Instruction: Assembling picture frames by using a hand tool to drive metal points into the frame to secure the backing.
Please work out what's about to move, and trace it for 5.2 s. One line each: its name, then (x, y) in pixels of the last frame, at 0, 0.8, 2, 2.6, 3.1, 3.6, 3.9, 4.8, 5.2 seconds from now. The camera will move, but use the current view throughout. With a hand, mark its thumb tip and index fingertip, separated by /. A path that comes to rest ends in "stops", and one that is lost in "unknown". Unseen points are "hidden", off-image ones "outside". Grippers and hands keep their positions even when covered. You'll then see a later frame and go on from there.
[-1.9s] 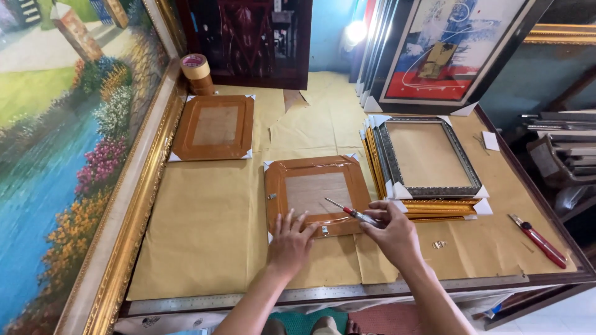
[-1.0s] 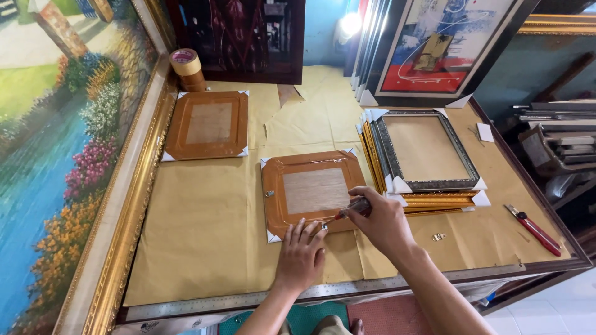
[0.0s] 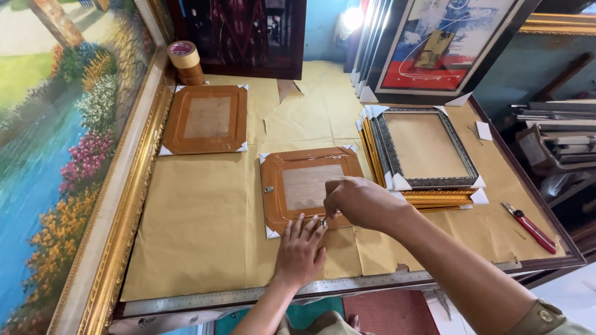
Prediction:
right hand: (349, 205)/(330, 219) (323, 198)/(351, 208) (325, 193)/(354, 204) (350, 200)/(328, 213) (324, 197)/(349, 208) (348, 199)/(320, 200) (323, 219)/(331, 161) (343, 213)/(316, 173) (340, 208)/(336, 200)

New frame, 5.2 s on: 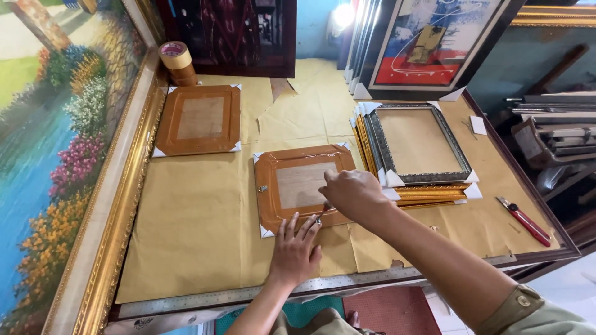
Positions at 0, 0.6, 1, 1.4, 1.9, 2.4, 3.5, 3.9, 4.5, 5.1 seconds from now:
right hand: (333, 205)/(330, 197) (346, 203)/(312, 179) (317, 191)/(342, 204) (339, 197)/(328, 209) (311, 198)/(341, 188) (337, 201)/(324, 206) (328, 201)/(324, 200) (321, 225)/(301, 159) (329, 197)/(320, 183) (317, 195)/(330, 167)

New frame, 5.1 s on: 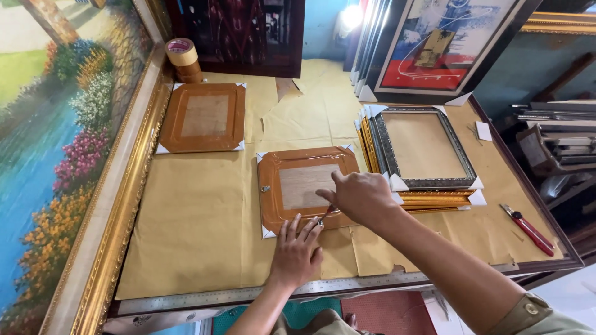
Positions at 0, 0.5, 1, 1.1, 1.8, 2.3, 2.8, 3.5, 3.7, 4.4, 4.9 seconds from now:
right hand: (322, 198)/(336, 170) (343, 193)/(322, 184) (333, 193)/(337, 178) (332, 199)/(332, 176) (322, 203)/(337, 175) (341, 193)/(324, 191) (333, 197)/(334, 180) (340, 215)/(311, 180) (313, 217)/(320, 156) (353, 195)/(331, 207) (327, 194)/(335, 181)

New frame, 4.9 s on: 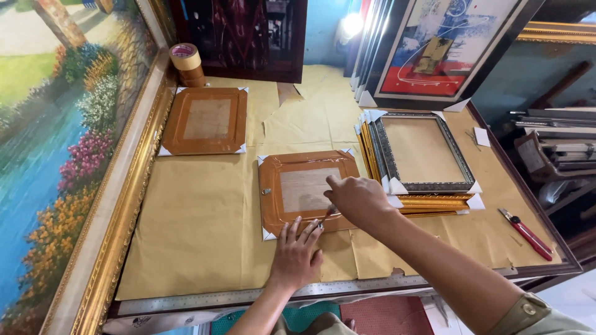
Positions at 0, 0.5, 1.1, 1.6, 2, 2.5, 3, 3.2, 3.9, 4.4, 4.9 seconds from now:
right hand: (327, 196)/(335, 183) (344, 198)/(319, 200) (326, 199)/(337, 193) (354, 201)/(317, 195) (340, 204)/(341, 192) (344, 204)/(329, 204) (337, 203)/(344, 186) (336, 204)/(335, 187) (331, 194)/(354, 196) (345, 204)/(331, 211) (335, 204)/(347, 208)

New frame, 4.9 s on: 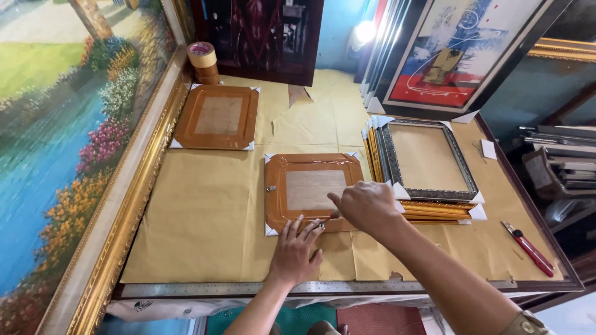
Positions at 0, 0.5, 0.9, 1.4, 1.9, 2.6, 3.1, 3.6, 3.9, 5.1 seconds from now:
right hand: (337, 204)/(349, 209) (344, 204)/(333, 213) (337, 204)/(340, 195) (341, 208)/(328, 212) (324, 198)/(351, 199) (330, 218)/(331, 170) (335, 213)/(341, 208) (327, 221)/(337, 174) (341, 211)/(345, 204) (338, 211)/(342, 202)

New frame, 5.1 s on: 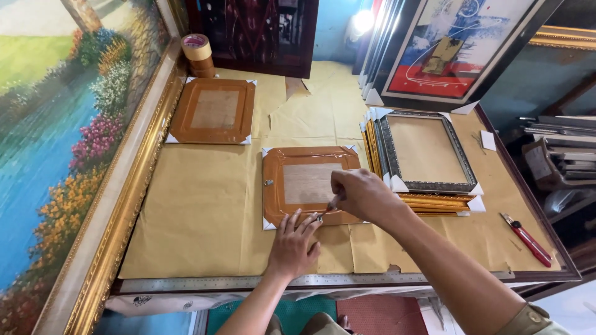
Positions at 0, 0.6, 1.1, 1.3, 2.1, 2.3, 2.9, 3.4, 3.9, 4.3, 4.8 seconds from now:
right hand: (336, 204)/(340, 195) (324, 189)/(349, 193) (347, 195)/(329, 209) (330, 211)/(315, 165) (353, 193)/(322, 196) (323, 202)/(336, 165) (335, 202)/(336, 196) (324, 197)/(343, 183) (337, 198)/(335, 203) (317, 197)/(341, 167) (335, 196)/(330, 205)

